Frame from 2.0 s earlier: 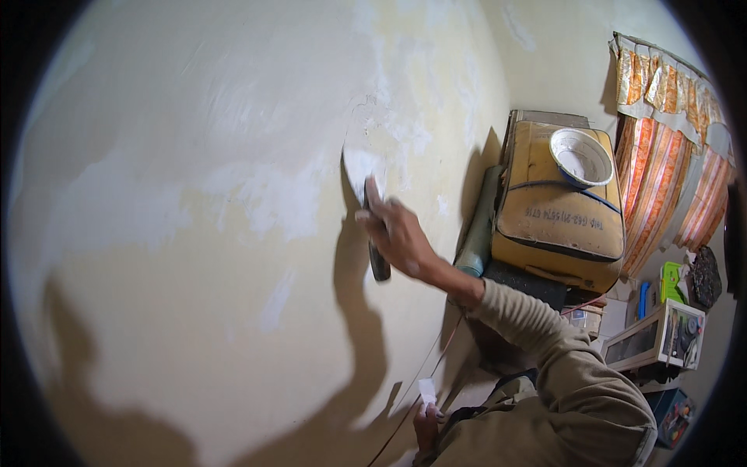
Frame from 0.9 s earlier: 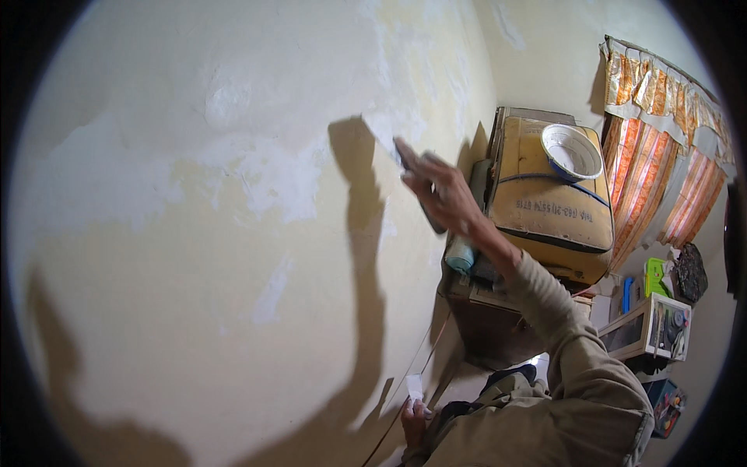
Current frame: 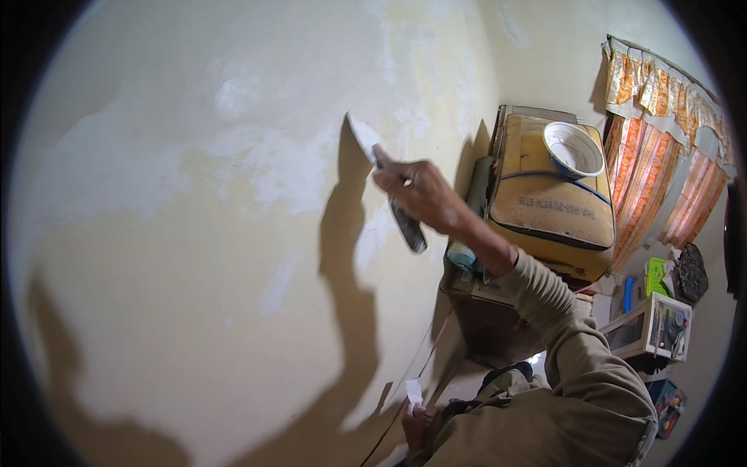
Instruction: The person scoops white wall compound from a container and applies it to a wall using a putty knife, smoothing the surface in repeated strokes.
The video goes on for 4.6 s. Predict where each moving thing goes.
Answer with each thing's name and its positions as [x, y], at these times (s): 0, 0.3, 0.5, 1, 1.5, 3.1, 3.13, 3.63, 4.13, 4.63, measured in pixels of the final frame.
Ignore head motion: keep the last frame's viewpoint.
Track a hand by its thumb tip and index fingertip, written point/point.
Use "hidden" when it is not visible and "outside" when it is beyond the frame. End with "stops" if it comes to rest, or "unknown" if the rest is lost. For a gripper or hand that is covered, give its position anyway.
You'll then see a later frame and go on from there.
wide putty knife: [378, 161] [372, 187] [354, 220] [355, 176] [398, 158] [450, 164] [440, 158] [420, 157] [433, 123] [391, 139]
narrow putty knife: [414, 398] [414, 393] [416, 396] [411, 396] [409, 397] [397, 363] [394, 361] [389, 365] stops
left hand: [416, 405]/[420, 407] [416, 401]/[421, 405] [418, 402]/[422, 406] [414, 403]/[419, 405] [413, 404]/[419, 407] [390, 374]/[397, 371] [387, 373]/[393, 370] [386, 377]/[391, 372] stops
right hand: [375, 179]/[377, 187] [372, 219]/[369, 172] [371, 246]/[359, 208] [353, 197]/[356, 184] [404, 187]/[397, 148] [443, 178]/[427, 175] [432, 170]/[417, 167] [428, 154]/[413, 158] [427, 116]/[433, 131] [387, 148]/[396, 164]

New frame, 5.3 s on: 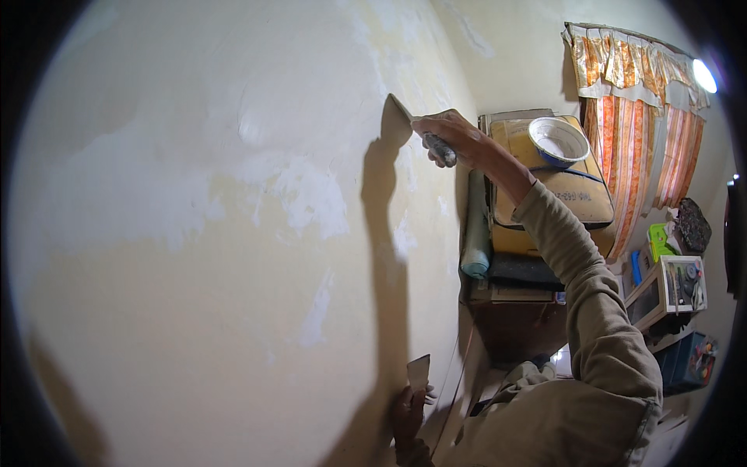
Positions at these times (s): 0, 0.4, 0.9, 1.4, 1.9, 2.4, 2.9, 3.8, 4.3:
wide putty knife: [416, 123] [391, 149] [444, 154] [451, 182] [449, 205] [427, 226] [425, 161] [453, 178] [442, 241]
narrow putty knife: [418, 379] [417, 379] [415, 379] [414, 382] [425, 384] [433, 382] [433, 400] [448, 389] [450, 394]
left hand: [420, 391]/[426, 385] [421, 390]/[426, 384] [417, 388]/[424, 387] [419, 390]/[424, 390] [430, 391]/[436, 391] [438, 389]/[442, 389] [439, 406]/[444, 407] [453, 395]/[458, 397] [455, 401]/[460, 402]
right hand: [414, 122]/[422, 137] [396, 164]/[397, 172] [450, 159]/[446, 168] [462, 208]/[451, 173] [456, 219]/[448, 198] [442, 242]/[428, 222] [441, 181]/[425, 157] [474, 191]/[454, 174] [466, 256]/[445, 237]

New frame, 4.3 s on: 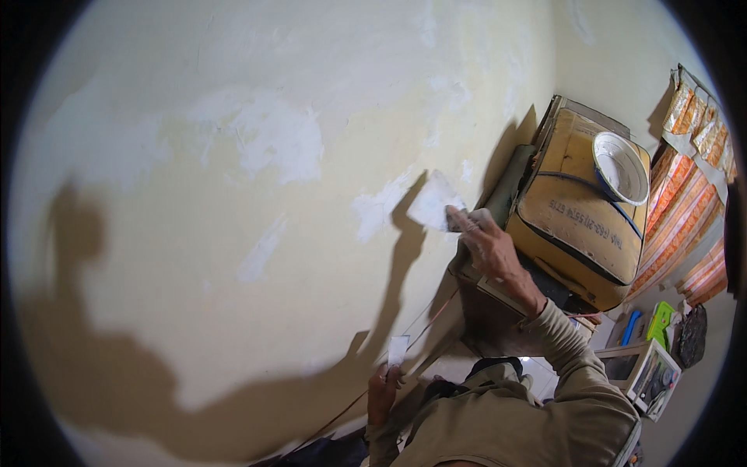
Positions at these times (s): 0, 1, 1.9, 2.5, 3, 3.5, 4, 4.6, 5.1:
wide putty knife: [448, 211] [422, 257] [404, 232] [414, 228] [368, 234] [379, 234] [402, 253] [449, 212] [417, 179]
left hand: [396, 367]/[401, 369] [392, 371]/[397, 374] [395, 380]/[399, 382] [394, 383]/[398, 384] [395, 379]/[398, 378] [393, 374]/[397, 376] [391, 375]/[395, 377] [389, 378]/[393, 380] [393, 374]/[398, 376]
right hand: [466, 237]/[451, 210] [440, 273]/[421, 257] [403, 267]/[408, 229] [428, 258]/[414, 226] [373, 273]/[369, 231] [374, 280]/[381, 229] [429, 268]/[410, 277] [458, 249]/[447, 230] [437, 196]/[408, 182]

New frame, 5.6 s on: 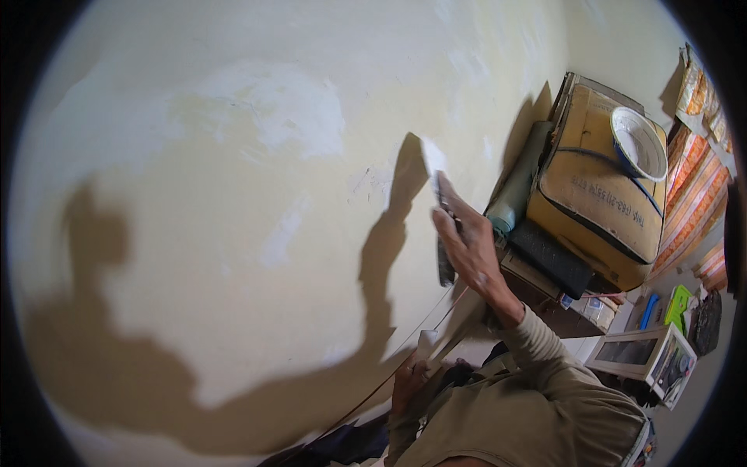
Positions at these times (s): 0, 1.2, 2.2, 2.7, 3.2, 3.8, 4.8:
wide putty knife: [438, 187] [458, 174] [476, 208] [486, 275] [500, 284] [504, 182] [465, 124]
narrow putty knife: [424, 350] [425, 355] [425, 339] [441, 308] [440, 304] [432, 319] [428, 334]
left hand: [422, 361]/[426, 363] [423, 364]/[427, 366] [421, 349]/[429, 356] [437, 308]/[447, 319] [437, 313]/[440, 303] [423, 336]/[427, 319] [424, 342]/[427, 344]
right hand: [436, 213]/[444, 174] [467, 206]/[462, 168] [487, 233]/[479, 207] [504, 290]/[484, 268] [516, 299]/[513, 307] [516, 185]/[510, 197] [486, 101]/[467, 112]

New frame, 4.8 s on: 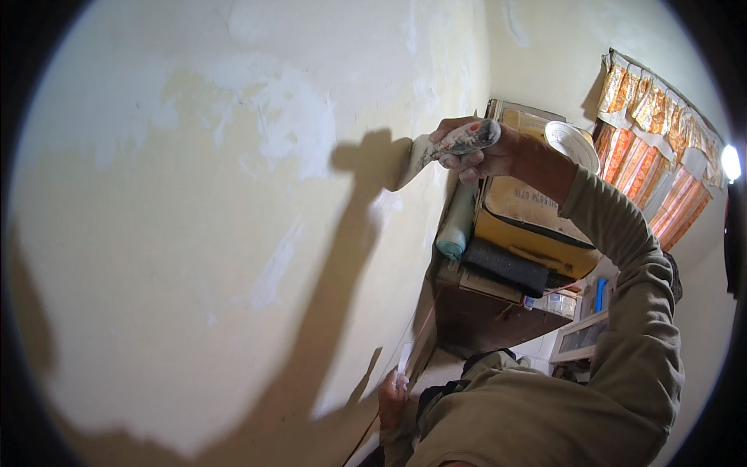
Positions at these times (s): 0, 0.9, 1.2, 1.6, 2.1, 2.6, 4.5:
wide putty knife: [434, 149] [439, 134] [467, 133] [438, 167] [442, 302] [469, 300] [573, 244]
narrow putty knife: [403, 365] [410, 369] [413, 370] [407, 373] [409, 371] [424, 361] [507, 176]
left hand: [401, 374]/[404, 376] [409, 380]/[411, 385] [413, 380]/[414, 384] [403, 383]/[405, 387] [409, 379]/[410, 387] [425, 364]/[431, 370] [521, 185]/[517, 185]
right hand: [454, 126]/[434, 138] [444, 112]/[435, 121] [497, 126]/[473, 132] [443, 185]/[438, 169] [459, 320]/[437, 303] [480, 306]/[474, 320] [582, 257]/[582, 253]

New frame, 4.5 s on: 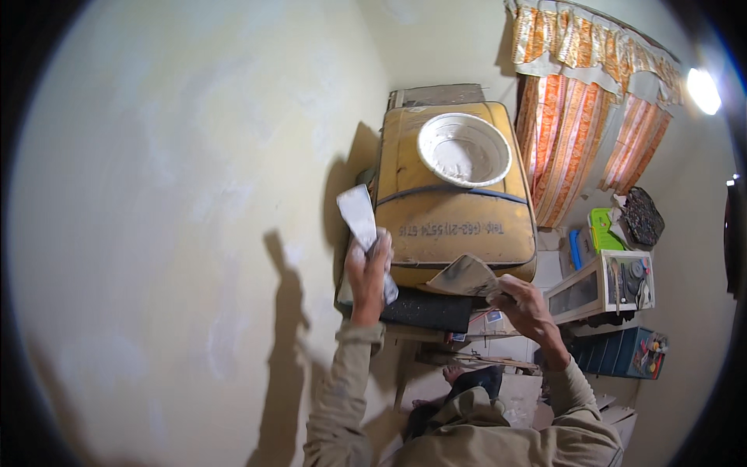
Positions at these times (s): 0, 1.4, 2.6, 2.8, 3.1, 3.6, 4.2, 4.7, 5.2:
wide putty knife: [481, 284] [461, 146] [498, 190] [492, 191] [491, 179] [494, 154] [512, 153] [485, 147] [487, 123]
narrow putty knife: [365, 233] [411, 157] [433, 162] [430, 162] [420, 164] [389, 165] [426, 169] [391, 171] [434, 174]
bowl of white wall compound: [463, 151] [474, 151] [501, 148] [499, 146] [492, 140] [473, 140] stops
left hand: [386, 239]/[385, 236] [429, 160]/[426, 150] [454, 171]/[447, 152] [452, 172]/[446, 153] [439, 166]/[432, 150] [393, 159]/[402, 164] [424, 159]/[428, 158] [388, 164]/[397, 167] [430, 162]/[441, 168]
right hand: [494, 299]/[497, 290] [465, 157]/[471, 154] [509, 204]/[512, 206] [497, 203]/[501, 212] [490, 177]/[487, 181] [497, 153]/[492, 161] [515, 154]/[509, 161] [493, 149]/[489, 158] [495, 132]/[489, 124]

